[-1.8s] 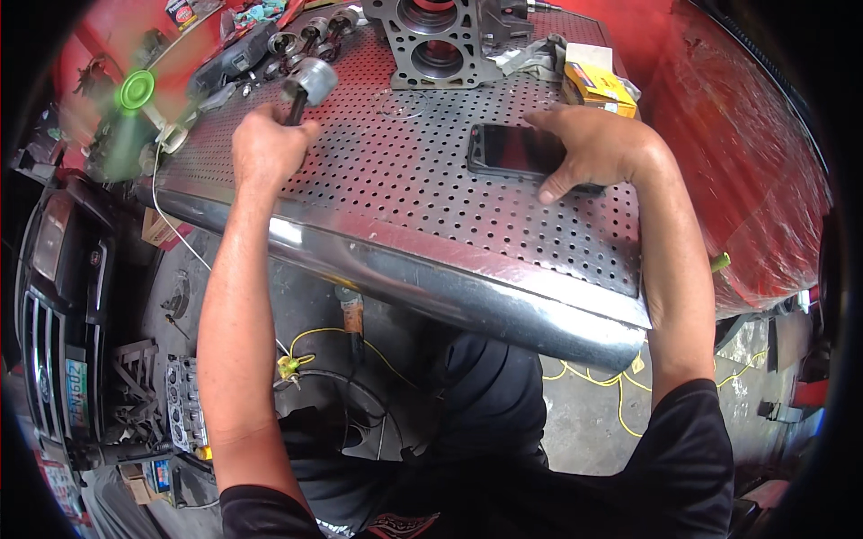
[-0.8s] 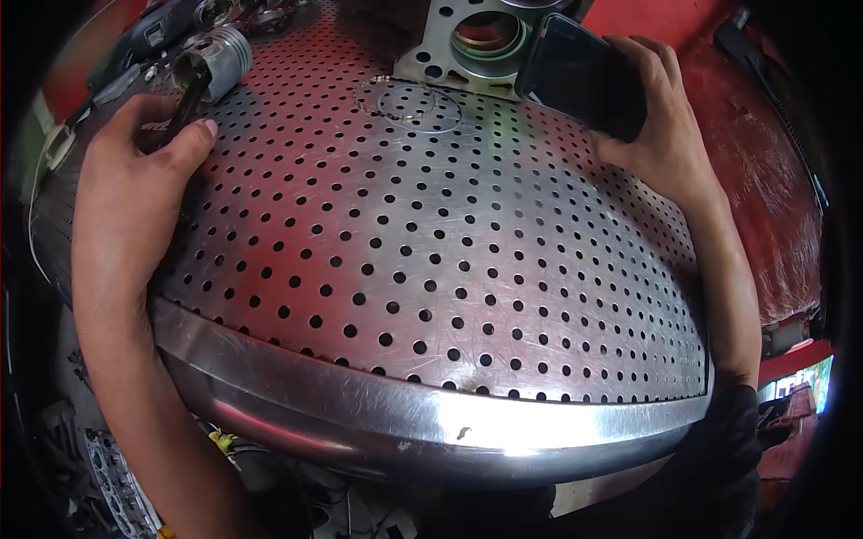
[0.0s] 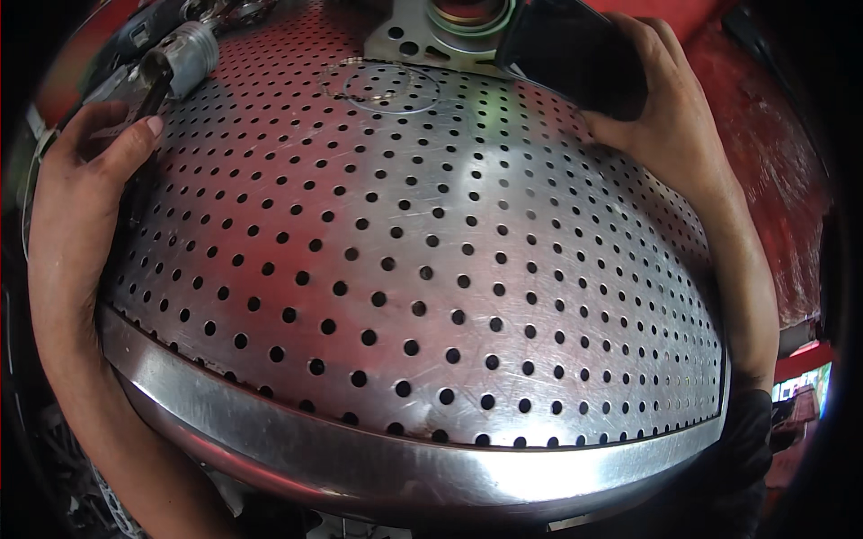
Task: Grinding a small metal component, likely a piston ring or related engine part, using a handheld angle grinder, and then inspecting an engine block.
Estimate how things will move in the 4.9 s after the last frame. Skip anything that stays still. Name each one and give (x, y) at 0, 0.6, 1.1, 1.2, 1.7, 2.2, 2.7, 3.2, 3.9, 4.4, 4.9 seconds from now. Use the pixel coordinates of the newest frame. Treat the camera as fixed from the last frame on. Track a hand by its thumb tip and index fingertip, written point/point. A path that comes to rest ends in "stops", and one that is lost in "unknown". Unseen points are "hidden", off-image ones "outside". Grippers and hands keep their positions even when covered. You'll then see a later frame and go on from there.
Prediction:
piston with connecting rod: (158, 92) (154, 103) (145, 120) stops
black smartphone: (573, 54) (571, 61) (602, 32) (601, 26) (567, 59) (573, 78) (529, 96) (556, 68) (580, 60) (584, 61) (572, 90)
left hand: (156, 120)/(123, 117) (135, 115)/(107, 106) (118, 122)/(91, 103) (114, 124)/(81, 98) (208, 97)/(206, 46) unknown
right hand: (603, 111)/(606, 15) (603, 101)/(603, 11) (633, 88)/(651, 0) (632, 86)/outside (612, 110)/(616, 13) (615, 135)/(625, 33) (562, 161)/(578, 37) (589, 130)/(619, 35) (614, 125)/(637, 14) (614, 128)/(635, 15) (616, 147)/(603, 30)

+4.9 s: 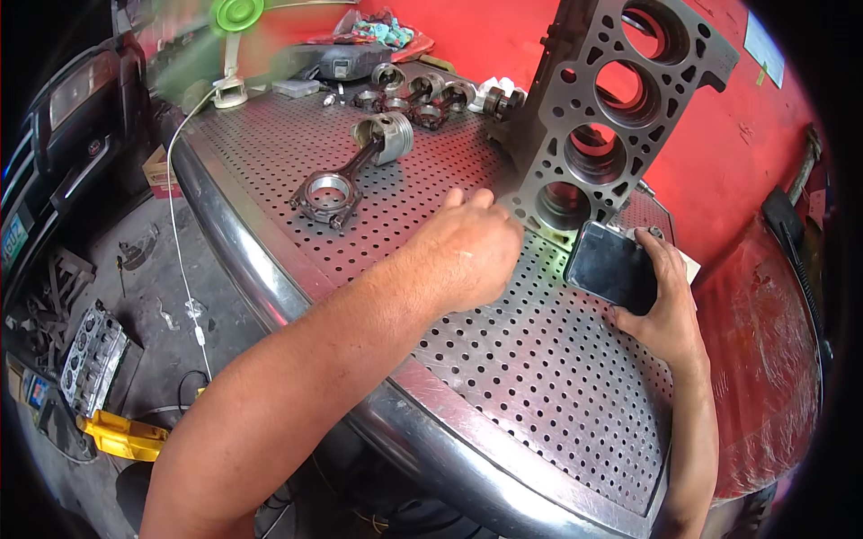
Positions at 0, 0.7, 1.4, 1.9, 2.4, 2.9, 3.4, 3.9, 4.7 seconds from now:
black smartphone: (612, 268) (659, 236) (648, 245) (648, 245) (643, 246) (648, 248) (655, 244) (651, 245) (644, 243)
left hand: (488, 258)/(497, 237) (526, 252)/(532, 244) (527, 234)/(547, 216) (535, 251)/(560, 220) (542, 246)/(558, 212) (470, 153)/(462, 132) (505, 217)/(531, 189) (526, 227)/(539, 218) (370, 174)/(356, 157)
right hand: (628, 313)/(644, 230) (659, 285)/(696, 217) (649, 292)/(684, 224) (649, 294)/(685, 224) (645, 294)/(678, 223) (648, 298)/(686, 223) (648, 296)/(694, 219) (647, 296)/(688, 220) (641, 294)/(681, 222)

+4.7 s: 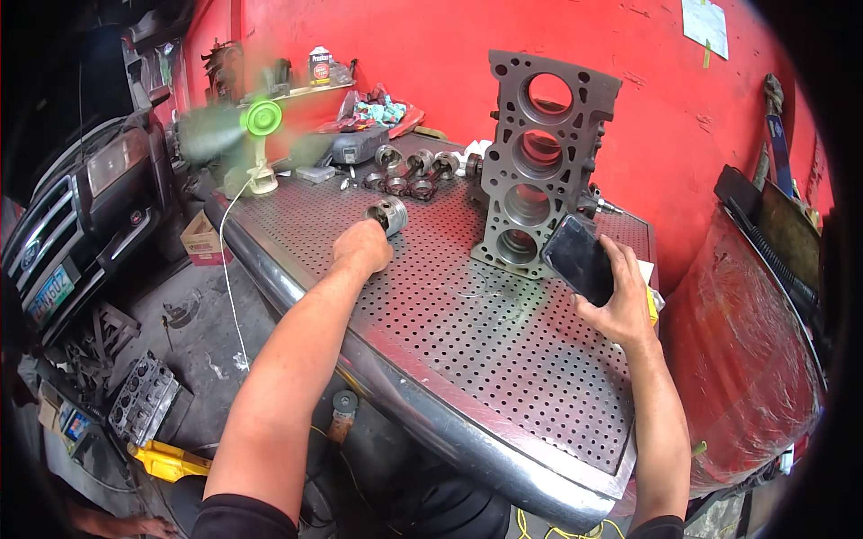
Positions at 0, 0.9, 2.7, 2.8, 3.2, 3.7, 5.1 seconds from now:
piston with connecting rod: (376, 229) (503, 270) (514, 269) (514, 269) (515, 270) (446, 257) (372, 242)
black smartphone: (578, 260) (584, 258) hidden hidden (578, 263) (580, 262) (568, 276)
left hand: (382, 245)/(372, 233) (510, 273)/(494, 266) (507, 274)/(507, 262) (508, 274)/(508, 263) (510, 270)/(509, 263) (452, 257)/(439, 253) (427, 248)/(429, 233)

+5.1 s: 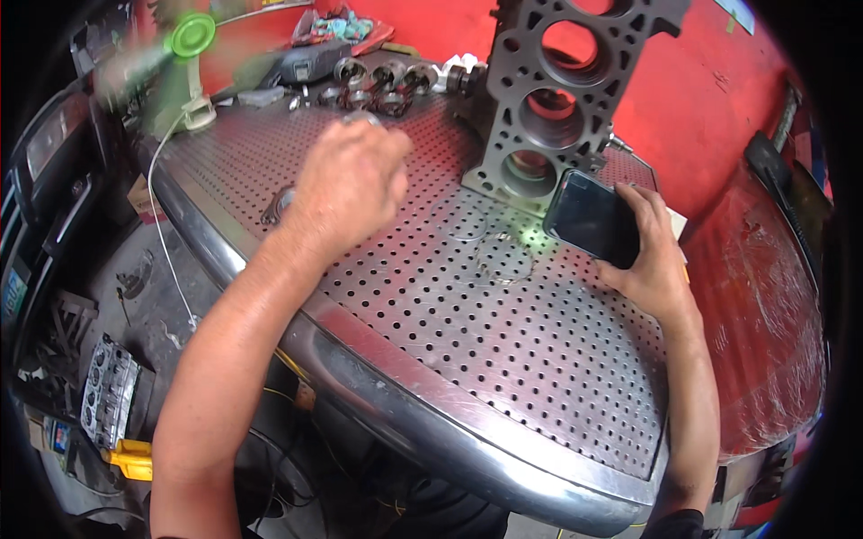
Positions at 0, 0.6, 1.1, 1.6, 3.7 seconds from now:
piston with connecting rod: (318, 168) (318, 168) (318, 168) (318, 168) (514, 199)
black smartphone: (592, 218) (621, 199) (619, 200) (611, 201) (610, 205)
thin metal piston ring: (465, 222) (520, 186) (520, 173) hidden hidden
left hand: (401, 171)/(403, 149) (511, 240)/(511, 231) (505, 206)/(508, 196) (492, 189)/(519, 161) (516, 195)/(506, 186)
right hand: (612, 264)/(625, 184) (626, 245)/(656, 171) (624, 248)/(652, 173) (621, 248)/(650, 174) (618, 251)/(645, 176)

